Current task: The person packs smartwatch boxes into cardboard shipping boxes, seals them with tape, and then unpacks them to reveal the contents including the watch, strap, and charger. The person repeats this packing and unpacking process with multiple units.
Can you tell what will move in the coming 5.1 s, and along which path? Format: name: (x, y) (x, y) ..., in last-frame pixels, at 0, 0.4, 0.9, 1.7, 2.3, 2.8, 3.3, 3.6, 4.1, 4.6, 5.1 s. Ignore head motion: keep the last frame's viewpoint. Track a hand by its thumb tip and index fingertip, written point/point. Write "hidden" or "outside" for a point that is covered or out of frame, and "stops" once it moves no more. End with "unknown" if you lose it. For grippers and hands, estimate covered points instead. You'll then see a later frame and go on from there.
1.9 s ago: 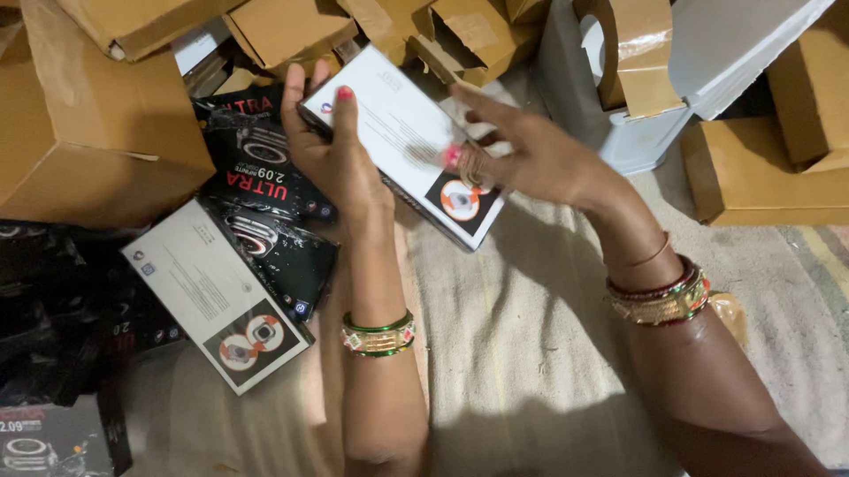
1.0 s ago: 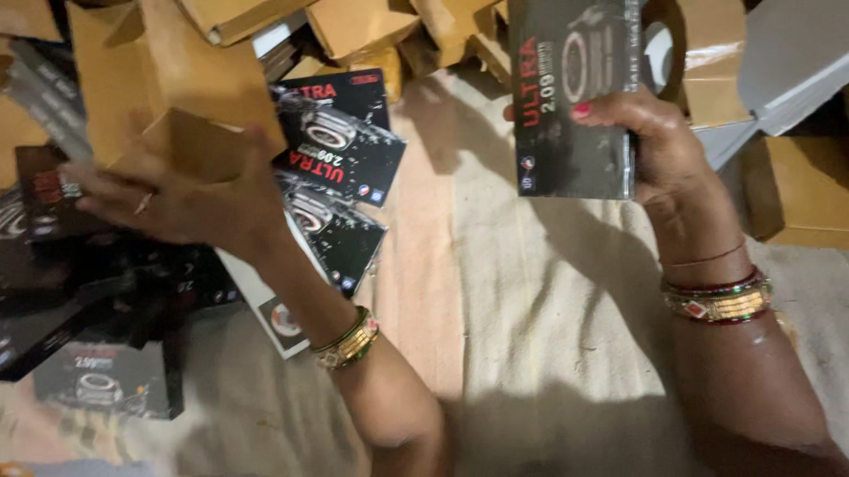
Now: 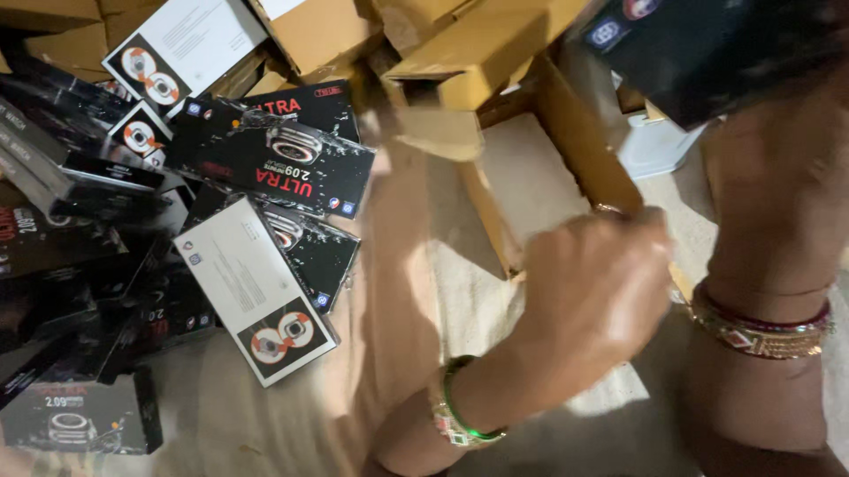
black Ultra smartwatch box: (710, 53) (578, 48) (564, 88) (525, 139) (508, 151) (528, 179) (518, 183) (499, 180) (500, 183) (522, 196) (512, 204)
brown cardboard shipping box: (550, 172) (539, 190) (540, 200) (546, 219) (523, 215) (519, 220) (512, 215) (497, 202) (497, 188) (510, 201) (491, 208)
left hand: (634, 259)/(634, 258) (470, 153)/(469, 129) (471, 156)/(451, 119) (476, 169)/(436, 143) (425, 122)/(414, 137) (409, 118)/(418, 116) (419, 116)/(427, 112) (418, 118)/(421, 111) (415, 119)/(418, 101) (448, 140)/(447, 132) (457, 195)/(433, 174)
right hand: (747, 67)/(769, 49) (597, 45)/(632, 15) (577, 85)/outside (560, 105)/outside (532, 130)/(543, 59) (526, 129)/(520, 97) (530, 141)/(513, 111) (541, 159)/(546, 163) (541, 196)/(549, 184) (523, 116)/(522, 111) (527, 108)/(536, 96)

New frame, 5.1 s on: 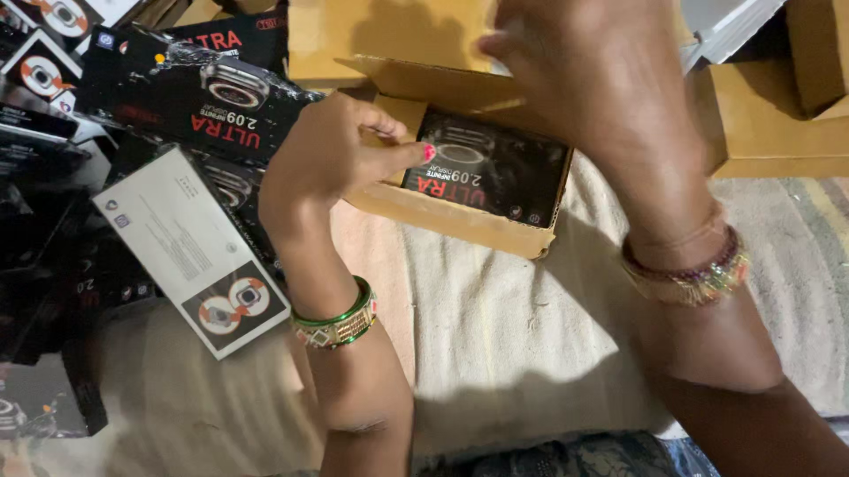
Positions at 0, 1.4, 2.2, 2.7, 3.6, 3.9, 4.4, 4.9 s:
black Ultra smartwatch box: (484, 166) (447, 145) hidden hidden hidden hidden hidden hidden
left hand: (425, 156)/(397, 134) (385, 150)/(339, 87) (376, 140)/(372, 130) (381, 145)/(376, 137) (642, 82)/outside (615, 33)/outside (630, 65)/outside (429, 130)/(425, 99)
right hand: (502, 52)/(512, 36) (548, 174)/(583, 98) (539, 164)/(514, 124) (523, 227)/(521, 166) outside/(712, 2) outside/(718, 12) (684, 47)/(699, 58) (712, 36)/(734, 48)

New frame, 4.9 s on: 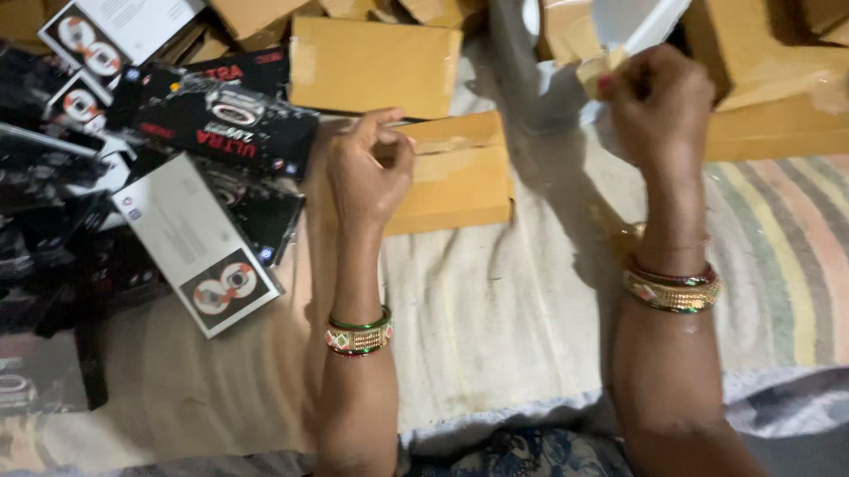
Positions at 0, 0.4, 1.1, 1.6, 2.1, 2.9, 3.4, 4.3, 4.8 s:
brown cardboard shipping box: (435, 172) (435, 182) (429, 184) (438, 179) (449, 183) (436, 188) hidden hidden hidden
piece of brown tape: (600, 72) (444, 150) (424, 165) hidden hidden (434, 187) hidden hidden hidden
closed brown cardboard box: (375, 66) (375, 66) (375, 66) (375, 66) (375, 66) (375, 66) (375, 66) (378, 93) (375, 105)
black Ultra smartwatch box (lid): (212, 119) (212, 119) (212, 119) (212, 119) (212, 119) (212, 119) (212, 119) (212, 119) (227, 137)
left hand: (404, 141)/(400, 120) (407, 163)/(402, 126) (399, 156)/(389, 117) (372, 130)/(369, 101) (407, 128)/(371, 103) (311, 122)/(335, 123) (341, 134)/(351, 129) (362, 141)/(352, 141) (287, 159)/(310, 162)
right hand: (604, 70)/(621, 77) (457, 144)/(458, 143) (437, 171)/(456, 135) (387, 170)/(382, 108) (380, 189)/(371, 128) (494, 160)/(530, 108) unknown

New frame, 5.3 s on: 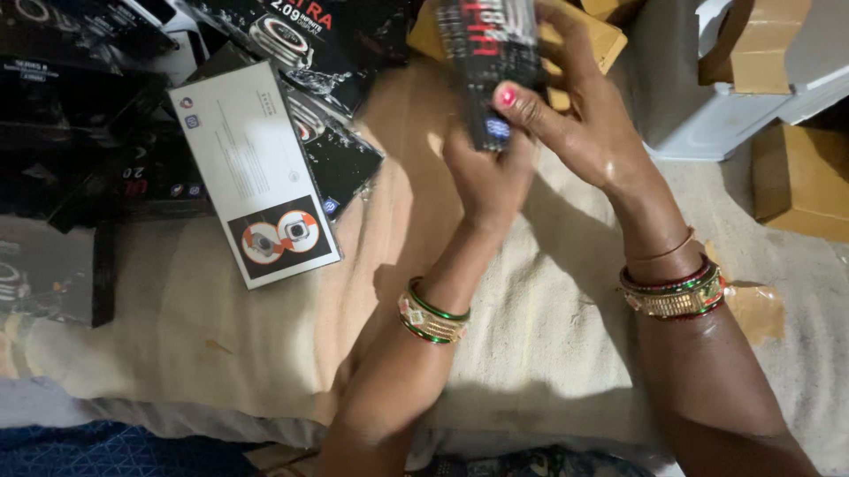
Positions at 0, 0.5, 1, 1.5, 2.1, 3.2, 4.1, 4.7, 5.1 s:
black Ultra smartwatch box (lid): (488, 64) (658, 136) (677, 135) (689, 113) (727, 97) (675, 108) (695, 93) stops
white box tray: hidden hidden hidden hidden (519, 119) (485, 75) (395, 63) (393, 68) (406, 75)
smartwatch body: hidden hidden hidden hidden hidden (526, 191) (526, 191) (524, 183) (637, 63)
left hand: (524, 113)/(492, 98) (529, 118)/(544, 108) (530, 115)/(542, 87) (537, 120)/(540, 71) (505, 116)/(531, 98) (523, 117)/(451, 37) (391, 101)/(407, 16) (378, 91)/(391, 11) (386, 87)/(405, 16)
right hand: (511, 90)/(543, 16) (587, 158)/(579, 101) (577, 163)/(575, 88) (583, 166)/(580, 71) (582, 148)/(586, 54) (588, 115)/(638, 43) (541, 123)/(565, 71) (511, 206)/(520, 162) (655, 48)/(619, 30)

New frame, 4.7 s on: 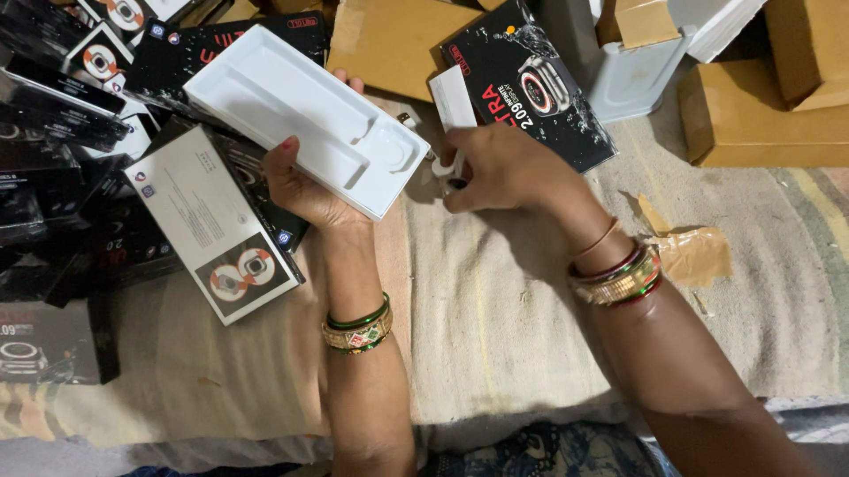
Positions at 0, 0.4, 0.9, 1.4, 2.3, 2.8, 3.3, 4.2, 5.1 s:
black Ultra smartwatch box (lid): (528, 87) (528, 87) (528, 87) (528, 87) (547, 78) stops
white box tray: (308, 119) (322, 122) (358, 123) (369, 120) (349, 123) (363, 125) (421, 124) (350, 125) (388, 124)
smartwatch body: (454, 186) (496, 65) (463, 98) (444, 157) (423, 157) (432, 160) (476, 203) (421, 155) hidden
orange strap half with holes: hidden hidden hidden hidden hidden (478, 49) (402, 118) (339, 138) hidden
orange strap half with buckle: (503, 157) (503, 157) (503, 157) (503, 157) (503, 157) (503, 157) hidden hidden (381, 135)
left hand: (293, 144)/(298, 73) (301, 138)/(312, 73) (326, 133)/(356, 71) (340, 133)/(369, 70) (325, 132)/(358, 80) (331, 130)/(368, 79) (372, 115)/(407, 93) (291, 124)/(343, 76) (330, 115)/(380, 89)
right hand: (452, 208)/(454, 166) (514, 46)/(484, 38) (468, 88)/(466, 61) (439, 150)/(447, 128) (495, 179)/(504, 132) (496, 81)/(497, 72) (413, 140)/(430, 127) (484, 162)/(488, 154) (415, 160)/(399, 126)

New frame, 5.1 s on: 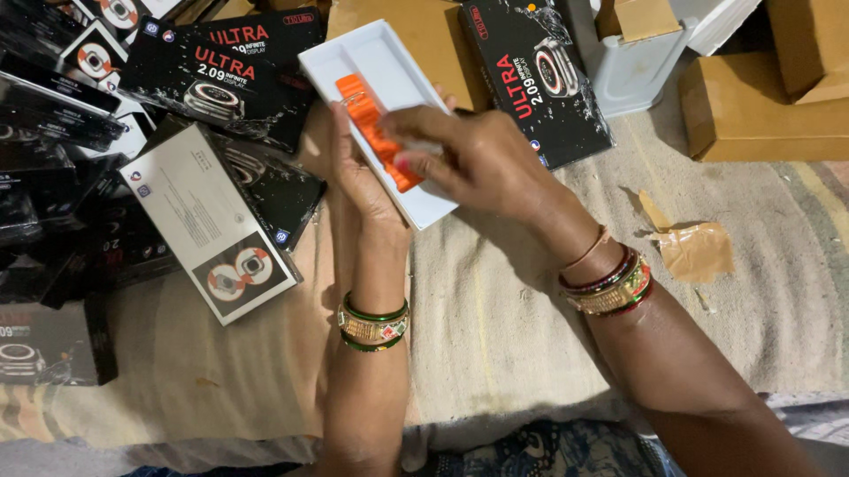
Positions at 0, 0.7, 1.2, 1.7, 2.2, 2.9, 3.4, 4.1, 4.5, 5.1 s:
black Ultra smartwatch box (lid): (536, 77) (536, 77) (536, 77) (536, 77) (536, 77) (536, 77) (511, 76) (374, 119) (377, 118) (485, 74)
white box tray: (385, 119) (323, 128) (381, 120) (326, 124) (334, 123) (412, 135) (372, 130) (344, 126) (363, 136) hidden
smartwatch body: hidden (396, 143) (447, 174) (385, 138) (407, 146) (429, 148) (444, 149) hidden hidden hidden
orange strap half with buckle: (377, 130) (313, 140) (373, 131) (309, 144) (319, 142) (407, 142) (354, 142) (342, 124) hidden hidden
white charging cable: hidden (436, 141) (404, 93) (323, 95) (337, 113) hidden hidden hidden hidden hidden
white folded paper manual: (463, 111) (463, 111) (463, 111) (470, 157) (451, 139) (416, 106) (376, 119) hidden hidden hidden
left hand: (326, 110)/(377, 83) (256, 133)/(303, 78) (310, 130)/(352, 88) (260, 138)/(306, 64) (271, 128)/(318, 70) (370, 117)/(405, 96) (307, 129)/(354, 73) (319, 120)/(346, 86) (327, 115)/(367, 82) (401, 112)/(398, 81)
right hand: (412, 156)/(395, 121) (434, 175)/(432, 158) (415, 138)/(406, 110) (466, 189)/(487, 159) (493, 180)/(493, 151) (421, 123)/(429, 107) (492, 152)/(532, 60) (408, 194)/(417, 101) (407, 196)/(408, 97) (513, 53)/(506, 52)

